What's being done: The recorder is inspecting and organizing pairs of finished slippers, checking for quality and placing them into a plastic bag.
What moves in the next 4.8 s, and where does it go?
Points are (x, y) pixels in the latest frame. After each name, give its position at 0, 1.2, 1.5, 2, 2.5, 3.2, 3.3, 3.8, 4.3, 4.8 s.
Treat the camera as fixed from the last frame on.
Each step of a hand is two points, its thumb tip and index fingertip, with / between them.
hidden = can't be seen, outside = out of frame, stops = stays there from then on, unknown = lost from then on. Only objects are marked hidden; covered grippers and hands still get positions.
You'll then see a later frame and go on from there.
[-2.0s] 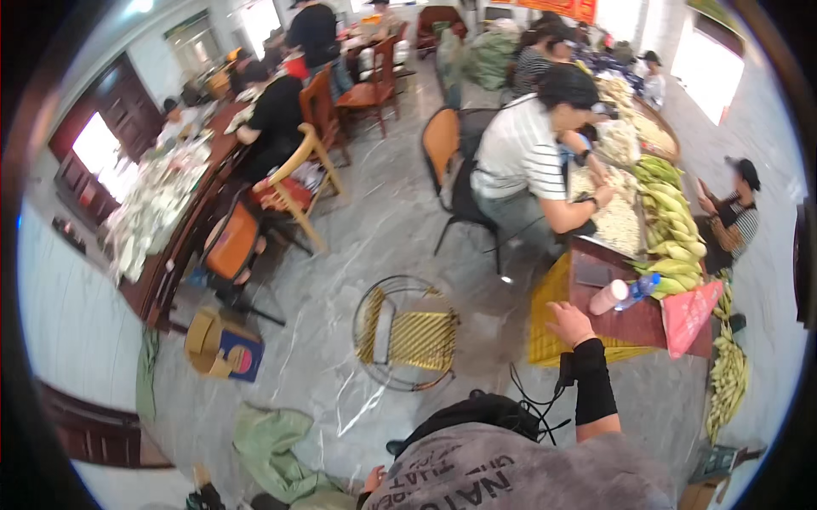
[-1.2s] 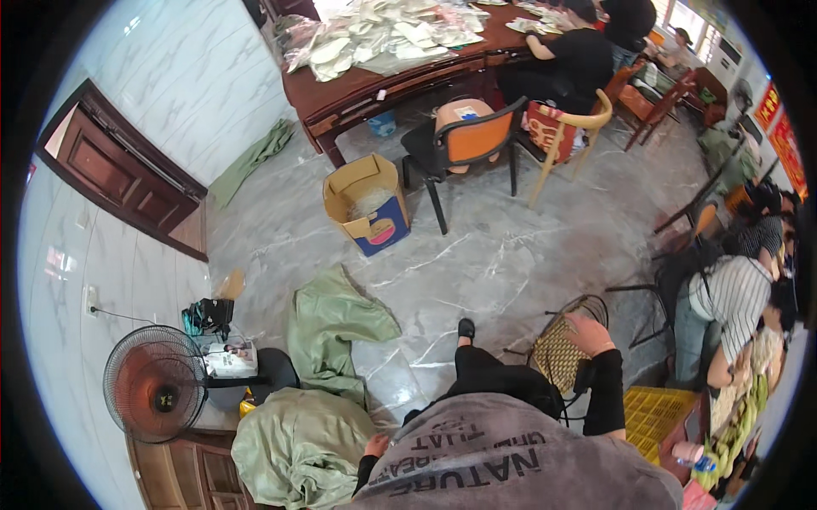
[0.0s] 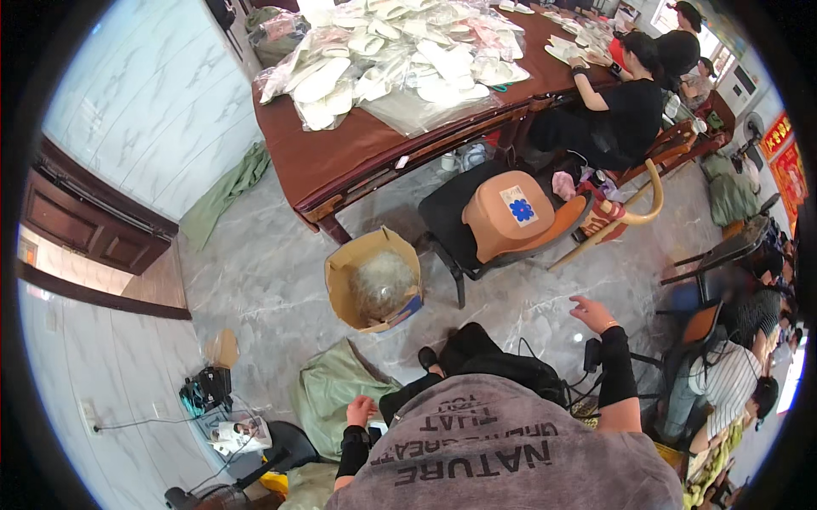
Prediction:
left hand: (370, 398)/(372, 401) (352, 355)/(351, 357) (329, 311)/(330, 313) (331, 297)/(332, 300) (338, 262)/(340, 265) (394, 163)/(395, 159) (407, 148)/(406, 137) (417, 167)/(417, 151) (405, 159)/(404, 144) (405, 154)/(402, 145)
right hand: (570, 314)/(572, 300) (573, 245)/(583, 249) (578, 260)/(588, 261) (576, 255)/(587, 255) (574, 256)/(587, 258) (585, 280)/(593, 283) (595, 280)/(601, 283) (604, 217)/(604, 223) (554, 202)/(555, 207) (544, 192)/(545, 196)

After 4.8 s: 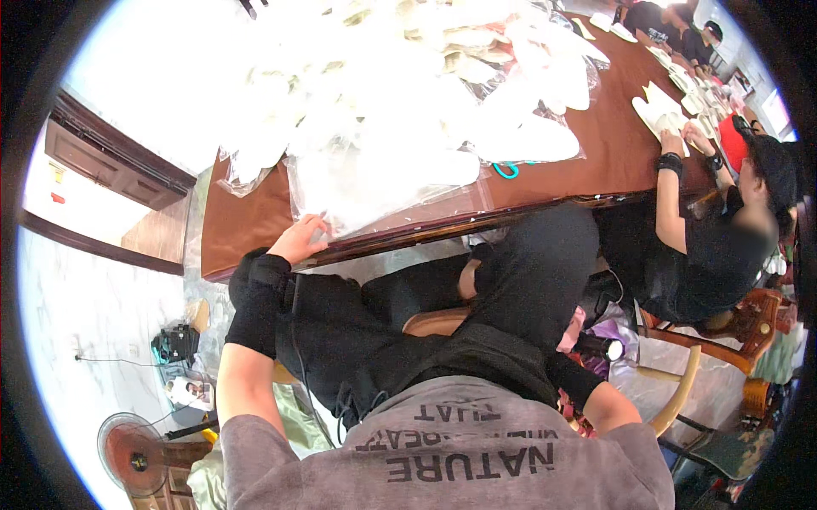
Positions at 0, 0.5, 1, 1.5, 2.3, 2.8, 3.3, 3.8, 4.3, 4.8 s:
open cardboard box: (281, 370) (281, 370) (281, 332) (295, 338) (276, 333) stops
pair of white slippers: (536, 127) (536, 127) (536, 127) (536, 127) (521, 129) (541, 81) (359, 145) (357, 177) (365, 182) (368, 181)
clear plastic bag: (541, 131) (541, 131) (541, 131) (541, 131) (526, 135) (545, 86) (381, 162) (388, 205) (396, 216) (404, 227)
left hand: (321, 247)/(322, 232) (324, 250)/(325, 233) (294, 346)/(294, 351) (351, 354)/(342, 358) (230, 293)/(230, 284) (378, 236)/(379, 224) (320, 214)/(350, 190) (332, 230)/(356, 212) (360, 235)/(358, 218) (345, 233)/(361, 220)
right hand: (527, 332)/(528, 335) (547, 314)/(549, 318) (568, 303)/(571, 309) (608, 315)/(609, 322) (553, 125)/(562, 129) (568, 57)/(571, 56) (368, 90)/(352, 85) (490, 124)/(484, 133) (469, 207)/(463, 198) (426, 201)/(432, 185)

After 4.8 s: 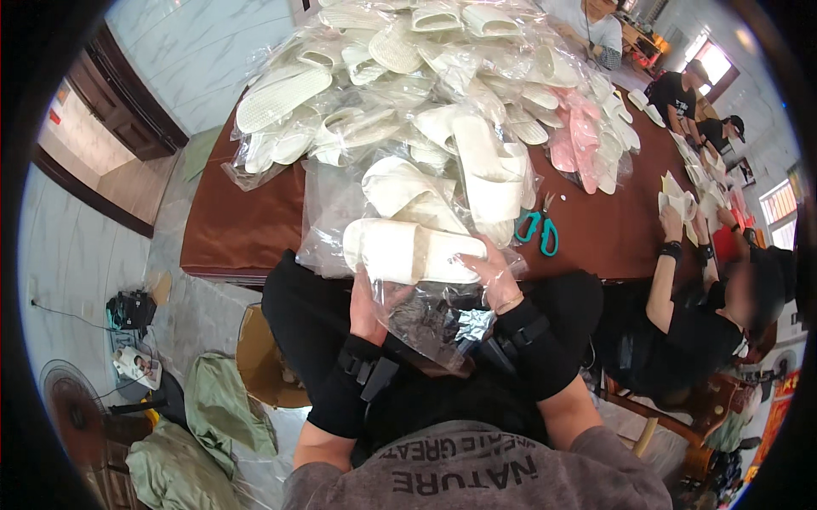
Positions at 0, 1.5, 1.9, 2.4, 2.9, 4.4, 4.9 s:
pair of white slippers: (412, 227) (367, 219) (446, 217) (620, 192) stops
clear plastic bag: (424, 274) (379, 240) (383, 233) (398, 230) (417, 297) stops
pair of white slippers: (483, 163) (483, 163) (483, 163) (483, 163) (487, 164) (355, 210) (357, 208)
clear plastic bag: (486, 166) (486, 166) (486, 166) (486, 166) (490, 167) (381, 210) (376, 216)
left hand: (362, 267)/(378, 254) (312, 210)/(314, 183) (325, 218)/(322, 191) (318, 220)/(317, 192) (323, 222)/(320, 190) (334, 218)/(331, 191) (325, 217)/(322, 194)
right hand: (457, 256)/(462, 237) (418, 219)/(422, 202) (504, 237)/(508, 220) (648, 228)/(645, 220) (536, 203)/(538, 173) (474, 195)/(468, 197) (462, 191)/(453, 189)

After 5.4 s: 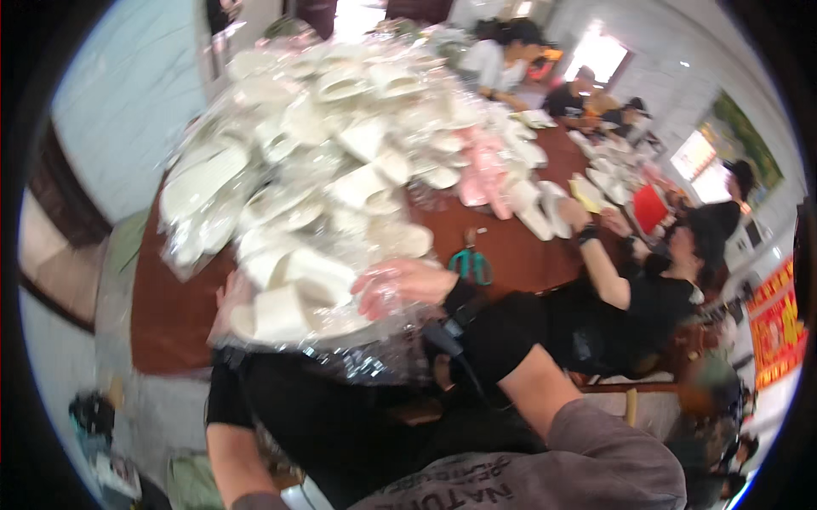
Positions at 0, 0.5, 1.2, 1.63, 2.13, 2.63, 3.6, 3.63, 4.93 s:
pair of white slippers: (294, 291) (298, 287) (303, 283) (293, 289) (324, 301) (335, 309) (326, 323) (326, 323) (328, 289)
clear plastic bag: (313, 296) (307, 301) (323, 300) (320, 302) (344, 311) (356, 315) (345, 333) (345, 334) (342, 316)
left hand: (255, 301)/(251, 278) (272, 301)/(259, 274) (272, 295)/(262, 270) (271, 294)/(261, 268) unknown
right hand: (381, 287)/(359, 286) (333, 292)/(309, 270) (308, 290)/(295, 274) (289, 287)/(281, 289) (353, 301)/(348, 263) (370, 312)/(365, 279) (356, 347)/(353, 330) (356, 344)/(353, 329) (379, 280)/(371, 267)

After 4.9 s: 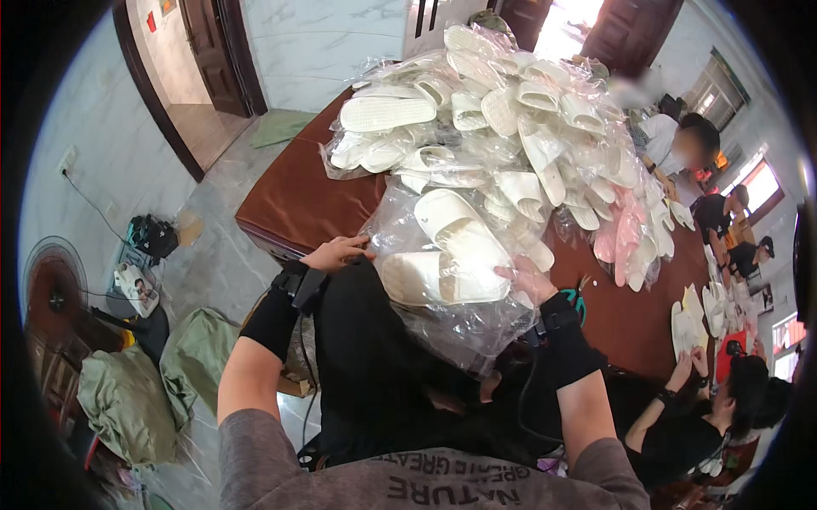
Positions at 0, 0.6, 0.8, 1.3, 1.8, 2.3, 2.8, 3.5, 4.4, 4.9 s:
pair of white slippers: (449, 255) (445, 250) (445, 246) (540, 315) (522, 320) (590, 327) (663, 300) (659, 265) (661, 285) (661, 285)
clear plastic bag: (449, 280) (439, 272) (442, 274) (440, 261) (451, 264) (452, 275) (452, 275) (452, 275) hidden hidden
pair of white slippers: (526, 251) (526, 251) (526, 251) (526, 251) (526, 251) (526, 251) (526, 251) (526, 251) (502, 237) (464, 268)
clear plastic bag: (523, 268) (523, 268) (523, 268) (523, 268) (523, 268) (523, 268) (523, 268) (523, 268) (490, 238) (450, 273)
left hand: (354, 266)/(368, 257) (349, 241)/(352, 244) (394, 188)/(398, 191) (387, 199)/(382, 188) (370, 228)/(388, 212) (404, 250)/(410, 224) (402, 252)/(408, 226) (400, 253)/(407, 226) (419, 250)/(419, 225) (416, 252)/(416, 224)
right hand: (497, 270)/(495, 258) (489, 275)/(488, 259) (485, 265)/(482, 249) (583, 316)/(580, 306) (577, 324)/(575, 314) (636, 336)/(633, 330) (661, 323)/(654, 321) (678, 269)/(677, 270) (603, 271)/(603, 249) (547, 292)/(545, 278)

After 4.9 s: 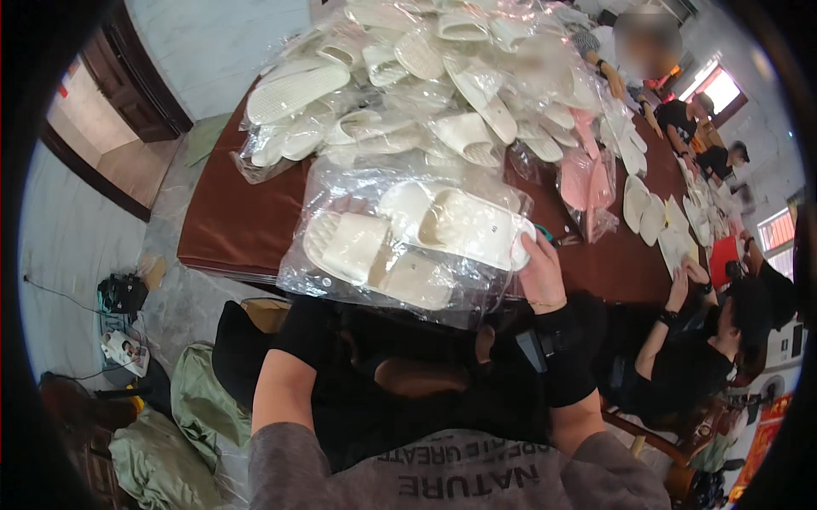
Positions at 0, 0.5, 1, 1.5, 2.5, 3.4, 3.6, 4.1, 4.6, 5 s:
pair of white slippers: (419, 242) (394, 241) (383, 246) (403, 244) (505, 256) (641, 210) stops
clear plastic bag: (408, 245) (398, 241) (396, 246) (392, 242) (400, 238) (412, 246) (412, 246) (412, 246) hidden hidden
bagged pair of pink slippers: (586, 178) (586, 178) (586, 178) (586, 178) (586, 178) (582, 182) (596, 199) (601, 177) (403, 261) (406, 265)
left hand: (366, 232)/(358, 202) (363, 237)/(358, 211) (366, 230)/(363, 206) (361, 227)/(358, 208) (351, 229)/(348, 200) (342, 231)/(342, 202) (344, 230)/(344, 202) (354, 227)/(351, 200) (357, 236)/(350, 200) (357, 235)/(349, 199)
right hand: (520, 242)/(514, 227) (478, 273)/(464, 257) (437, 277)/(427, 260) (465, 267)/(457, 238) (565, 271)/(562, 248) (586, 213)/(596, 207) (636, 213)/(635, 203) (655, 183)/(647, 165) (530, 247)/(520, 245) (493, 331)/(486, 338)

